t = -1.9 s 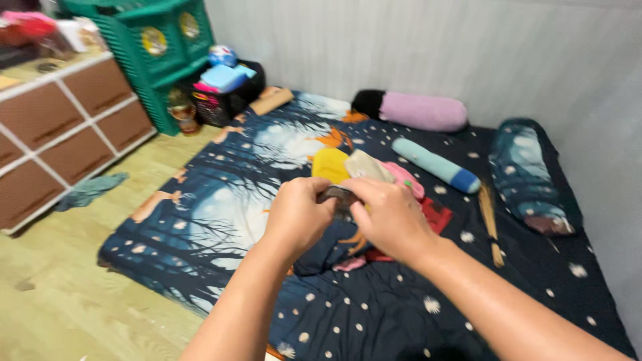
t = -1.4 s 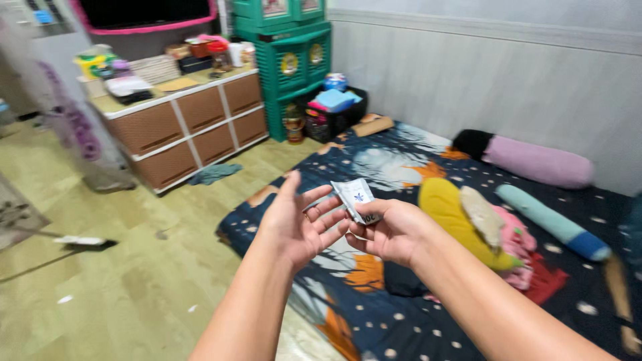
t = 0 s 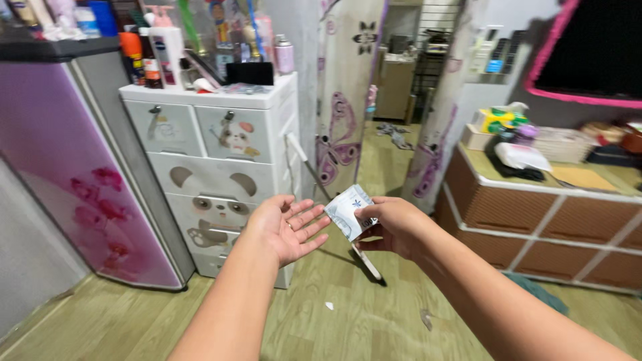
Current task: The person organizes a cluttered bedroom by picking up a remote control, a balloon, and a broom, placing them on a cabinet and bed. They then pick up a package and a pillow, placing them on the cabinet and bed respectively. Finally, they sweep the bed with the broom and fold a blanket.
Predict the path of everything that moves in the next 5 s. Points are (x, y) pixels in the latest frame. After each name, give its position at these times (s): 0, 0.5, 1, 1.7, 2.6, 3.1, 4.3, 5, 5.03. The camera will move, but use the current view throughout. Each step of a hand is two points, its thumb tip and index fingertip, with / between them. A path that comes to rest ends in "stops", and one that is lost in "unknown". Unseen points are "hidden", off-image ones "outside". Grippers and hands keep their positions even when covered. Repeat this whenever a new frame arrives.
folded banknote: (352, 213) (297, 158) (274, 129) (286, 128) (265, 106) hidden hidden hidden hidden
small white plastic drawer with panda picture: (234, 133) (234, 133) (234, 133) (231, 135) (246, 147) (242, 135) (230, 130) (222, 129) (222, 129)
left hand: (291, 200)/(309, 201) (246, 162)/(252, 164) (228, 124)/(237, 148) (228, 132)/(237, 154) (236, 147)/(217, 156) (247, 143)/(213, 131) (245, 127)/(211, 113) (280, 133)/(258, 122) (287, 137)/(267, 126)
right hand: (359, 213)/(355, 214) (296, 159)/(296, 158) (275, 130)/(276, 131) (285, 128)/(287, 128) (270, 105)/(274, 100) (264, 133)/(259, 135) (273, 141)/(281, 134) (301, 161)/(314, 143) (305, 165)/(318, 146)

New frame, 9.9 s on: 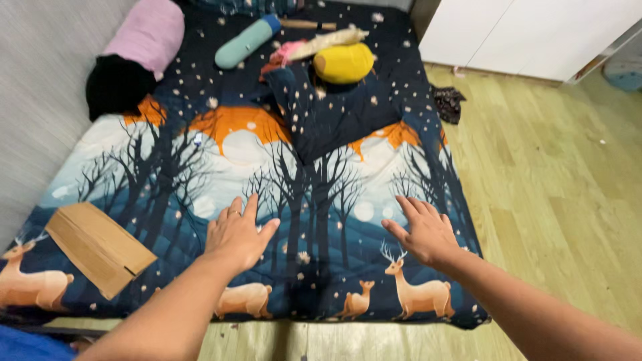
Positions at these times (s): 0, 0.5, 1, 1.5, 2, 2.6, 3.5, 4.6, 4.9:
long brown cardboard box: (99, 248) (99, 248) (99, 248) (99, 248) (99, 248) (99, 248) (99, 248) (177, 258) (230, 280)
left hand: (275, 223)/(251, 195) (288, 272)/(276, 239) (314, 284)/(308, 257) (321, 280)/(309, 255) (320, 278)/(310, 251) (299, 291)/(291, 269) (140, 307)/(141, 303) (140, 283)/(142, 277) (192, 284)/(196, 281)
right hand: (385, 224)/(400, 196) (376, 290)/(391, 253) (387, 324)/(380, 278) (383, 308)/(371, 280) (381, 315)/(371, 275) (377, 312)/(364, 272) (230, 274)/(225, 252) (233, 273)/(224, 250) (233, 313)/(228, 266)

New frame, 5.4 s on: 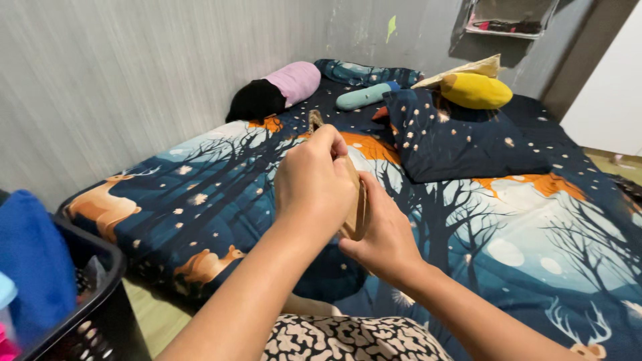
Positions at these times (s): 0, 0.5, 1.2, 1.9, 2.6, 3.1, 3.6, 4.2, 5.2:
long brown cardboard box: (351, 196) (286, 203) (181, 246) (264, 231) (268, 180) (269, 237) (279, 247) (281, 248) (295, 245)
left hand: (344, 157)/(340, 153) (316, 193)/(194, 120) (216, 185)/(92, 101) (261, 132)/(219, 98) (271, 199)/(254, 164) (253, 178)/(230, 131) (286, 183)/(235, 134) (288, 177)/(244, 139) (319, 169)/(284, 157)
right hand: (342, 239)/(362, 174) (282, 214)/(305, 154) (170, 269)/(215, 138) (268, 193)/(255, 170) (294, 118)/(274, 121) (276, 190)/(264, 118) (291, 157)/(278, 109) (294, 157)/(287, 123) (306, 151)/(307, 157)

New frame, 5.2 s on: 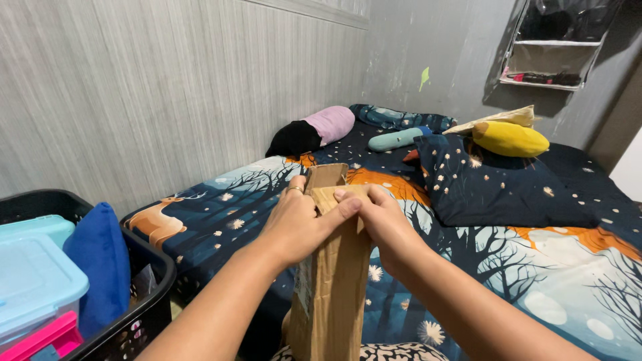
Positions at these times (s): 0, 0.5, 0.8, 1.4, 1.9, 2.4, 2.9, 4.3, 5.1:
long brown cardboard box: (331, 273) (328, 280) (322, 279) (75, 190) outside outside outside hidden hidden
left hand: (354, 207)/(324, 196) (347, 223)/(318, 188) (333, 217)/(309, 200) (76, 196)/outside outside outside outside (494, 42)/(455, 48) outside
right hand: (344, 192)/(343, 197) (343, 198)/(357, 183) (331, 196)/(325, 195) (255, 223)/(259, 204) (114, 354)/(116, 289) outside/(100, 304) (172, 302)/(176, 252) (563, 65)/(573, 56) outside

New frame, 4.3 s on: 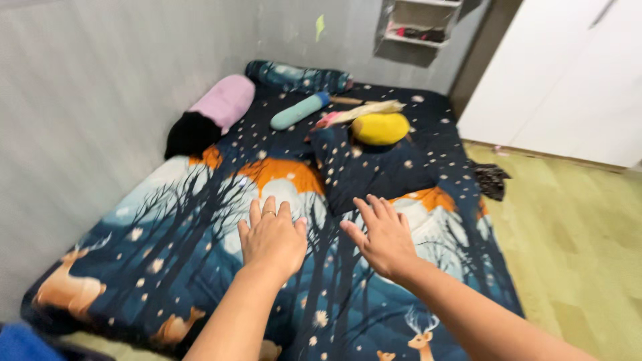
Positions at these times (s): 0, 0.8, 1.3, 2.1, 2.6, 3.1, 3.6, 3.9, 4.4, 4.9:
left hand: (302, 221)/(284, 204) (598, 119)/(533, 111) outside outside (627, 16)/(641, 27) outside outside (476, 8)/(462, 8) (441, 34)/(429, 43) (400, 76)/(387, 80)
right hand: (345, 227)/(358, 199) (614, 168)/(606, 142) outside outside outside outside outside (474, 4)/(463, 20) (430, 54)/(427, 62) (403, 83)/(398, 81)

